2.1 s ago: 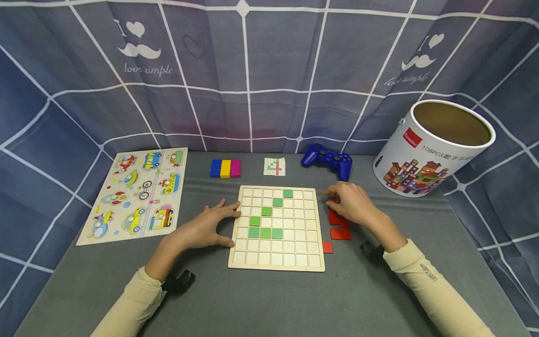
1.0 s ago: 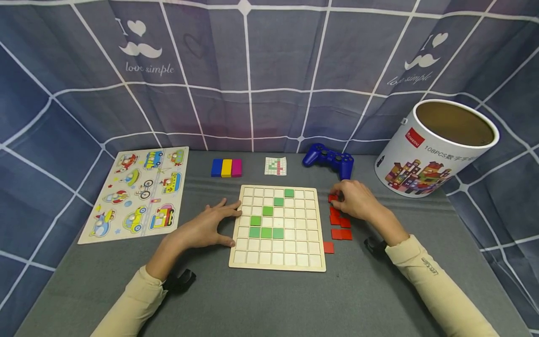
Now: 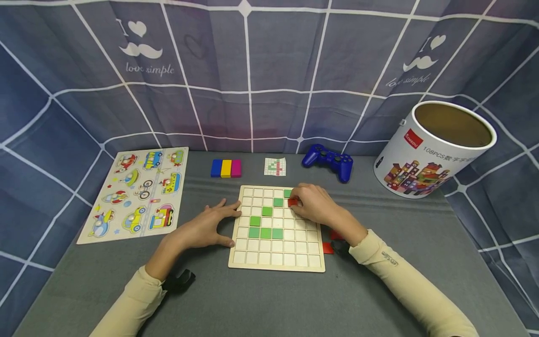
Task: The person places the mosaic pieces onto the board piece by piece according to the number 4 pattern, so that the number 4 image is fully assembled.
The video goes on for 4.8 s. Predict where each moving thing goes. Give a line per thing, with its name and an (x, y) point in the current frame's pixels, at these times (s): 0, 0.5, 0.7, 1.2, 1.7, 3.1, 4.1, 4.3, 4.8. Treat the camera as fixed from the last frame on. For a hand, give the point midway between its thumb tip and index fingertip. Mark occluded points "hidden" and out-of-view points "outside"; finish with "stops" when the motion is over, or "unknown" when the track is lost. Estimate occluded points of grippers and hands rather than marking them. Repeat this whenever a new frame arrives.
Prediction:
red square mosaic tile: (333, 213) (333, 213) (333, 213) (333, 213) (334, 207) (289, 213) stops
right hand: (290, 205) (287, 205) (296, 202) (326, 205) (331, 206) (287, 215) (318, 211) (329, 213) (330, 221)

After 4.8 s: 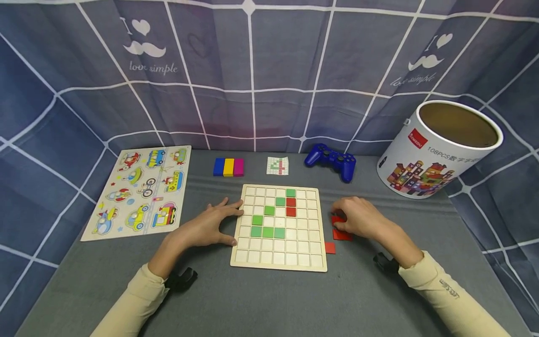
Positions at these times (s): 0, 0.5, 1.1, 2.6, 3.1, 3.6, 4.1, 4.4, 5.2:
red square mosaic tile: (336, 220) (335, 217) (303, 219) (291, 221) stops
red square mosaic tile: (347, 222) (347, 222) (347, 222) (347, 222) (347, 218) (339, 216) (314, 225) (302, 231) (291, 233)
right hand: (333, 221) (332, 219) (299, 222) (338, 219) (345, 222) (337, 220) (312, 230) (300, 235) (290, 236)

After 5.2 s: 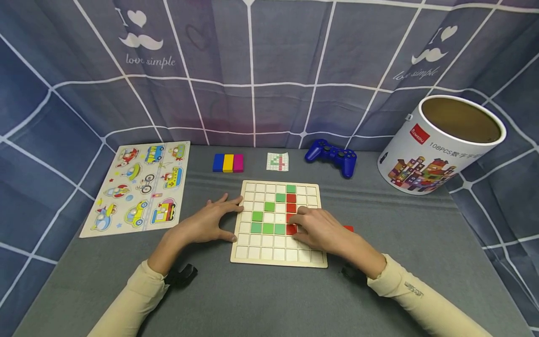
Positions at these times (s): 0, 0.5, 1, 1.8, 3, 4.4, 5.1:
red square mosaic tile: (349, 228) (349, 228) (349, 228) (342, 226) (295, 242) stops
right hand: (291, 233) (324, 226) (337, 231) (338, 230) (292, 246) (326, 237) (337, 233)

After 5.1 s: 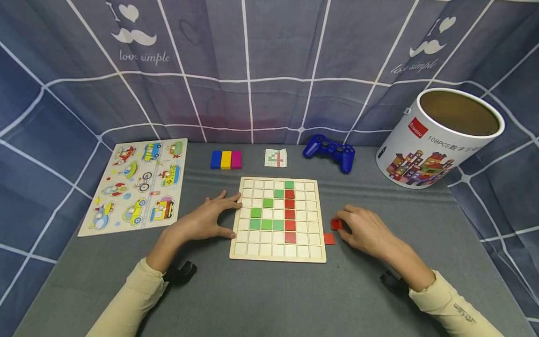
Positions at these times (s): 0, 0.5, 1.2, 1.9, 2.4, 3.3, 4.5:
red square mosaic tile: (336, 225) (318, 233) (294, 250) stops
red square mosaic tile: (329, 239) (329, 239) (329, 239) (329, 239) (329, 239) (323, 228) (302, 225)
right hand: (335, 229) (317, 239) (294, 255) (289, 255) (318, 243) (322, 233) (302, 229)

